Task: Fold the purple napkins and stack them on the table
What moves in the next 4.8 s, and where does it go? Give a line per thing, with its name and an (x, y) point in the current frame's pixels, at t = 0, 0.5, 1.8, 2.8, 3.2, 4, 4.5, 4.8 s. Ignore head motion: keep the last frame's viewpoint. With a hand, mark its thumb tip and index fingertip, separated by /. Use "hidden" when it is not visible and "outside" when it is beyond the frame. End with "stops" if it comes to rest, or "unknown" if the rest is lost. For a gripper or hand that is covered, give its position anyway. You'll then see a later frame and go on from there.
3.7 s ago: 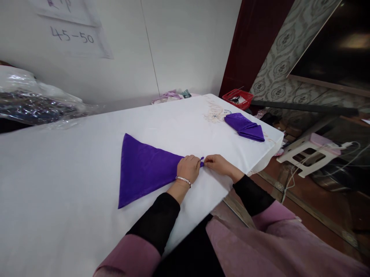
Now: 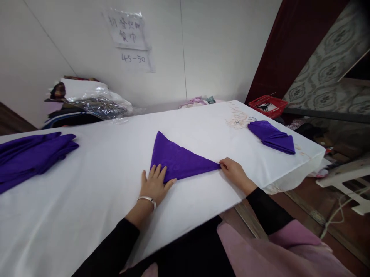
left hand: (175, 179)/(168, 167) (224, 189)/(217, 169) (215, 189)/(210, 170) (163, 185)/(170, 176) (156, 187)/(167, 175) (150, 185)/(154, 183) (162, 186)/(166, 178) (192, 196)/(190, 174)
right hand: (222, 165)/(218, 164) (222, 165)/(219, 166) (218, 185)/(213, 172) (218, 169)/(211, 169) (218, 167)/(215, 170) (223, 170)/(216, 170) stops

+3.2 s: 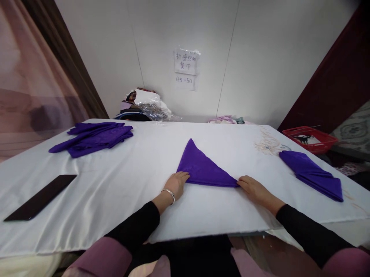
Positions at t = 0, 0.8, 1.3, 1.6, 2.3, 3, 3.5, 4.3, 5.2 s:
left hand: (180, 182)/(190, 176) (176, 179)/(179, 179) (186, 183)/(190, 178) (210, 203)/(211, 181) (207, 200)/(208, 183) unknown
right hand: (241, 184)/(236, 186) (245, 189)/(237, 187) (244, 188)/(236, 186) (243, 188)/(236, 186) (205, 200)/(205, 179) (222, 198)/(223, 180) (240, 187)/(238, 180) (227, 186)/(221, 178) (218, 184)/(215, 183)

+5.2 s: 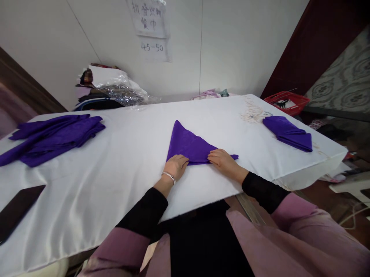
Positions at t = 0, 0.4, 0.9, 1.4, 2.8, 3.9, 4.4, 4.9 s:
right hand: (209, 161)/(206, 160) (214, 159)/(210, 160) (220, 159)/(215, 157) (221, 163)/(216, 162) (222, 159)/(224, 160) (233, 158)/(227, 157) (234, 158)/(228, 157) (234, 159)/(230, 160)

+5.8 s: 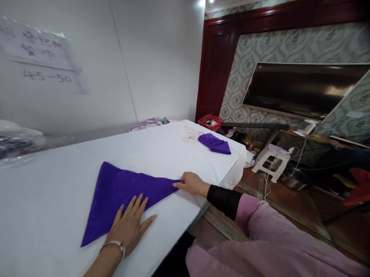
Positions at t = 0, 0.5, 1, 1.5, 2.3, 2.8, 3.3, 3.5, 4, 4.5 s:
purple cloth napkin: (124, 192) (127, 190) (127, 192) (130, 191) (134, 193) (139, 197) (138, 196) (136, 194) (136, 185) (135, 188)
left hand: (154, 215)/(148, 198) (158, 193)/(154, 198) (163, 196)/(160, 202) (136, 209)/(133, 214) (132, 212)/(134, 210) (149, 227)/(147, 209) (109, 236)/(117, 223) (101, 237)/(110, 227) (99, 234)/(105, 225) (93, 236)/(101, 227)
right hand: (174, 185)/(184, 187) (173, 187)/(183, 187) (177, 188)/(184, 186) (184, 184)/(185, 181) (185, 185)/(187, 185) (185, 192)/(180, 187) (182, 192)/(176, 181) (172, 178)/(169, 173) (144, 153)/(143, 153) (135, 162)/(134, 163)

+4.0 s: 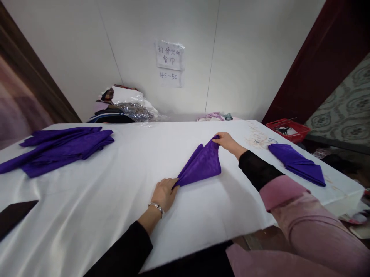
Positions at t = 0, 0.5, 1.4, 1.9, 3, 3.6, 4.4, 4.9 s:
purple cloth napkin: (202, 165) (199, 167) (197, 168) (196, 168) (199, 173) stops
left hand: (177, 186)/(180, 182) (173, 185)/(178, 181) (173, 186)/(177, 183) (170, 184)/(174, 183) (165, 175)/(166, 177) (163, 179)/(163, 179) (164, 178)/(165, 179) (173, 178)/(180, 177)
right hand: (213, 141)/(212, 141) (202, 146)/(200, 146) (200, 146)/(200, 146) (201, 147)/(202, 148) (217, 156)/(215, 156) stops

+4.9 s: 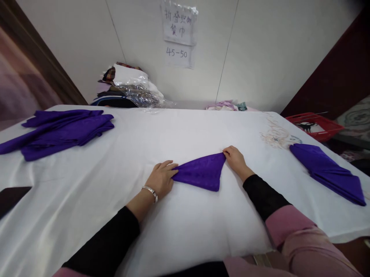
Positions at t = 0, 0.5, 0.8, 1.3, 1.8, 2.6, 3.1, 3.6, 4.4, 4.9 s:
left hand: (173, 175)/(181, 174) (186, 164)/(187, 164) (190, 163)/(189, 164) (190, 164)/(189, 165) (191, 163)/(189, 167) (190, 162)/(186, 170) (189, 163)/(186, 166) (190, 162)/(188, 163) (188, 172)/(200, 166) (193, 172)/(200, 165)
right hand: (225, 152)/(222, 153) (225, 152)/(220, 152) (225, 152)/(218, 152) (215, 155)/(211, 153) (212, 157)/(211, 158) (211, 155)/(214, 157) (212, 154)/(213, 156) (214, 153)/(214, 156) (215, 153)/(215, 156) (196, 174)/(191, 162)

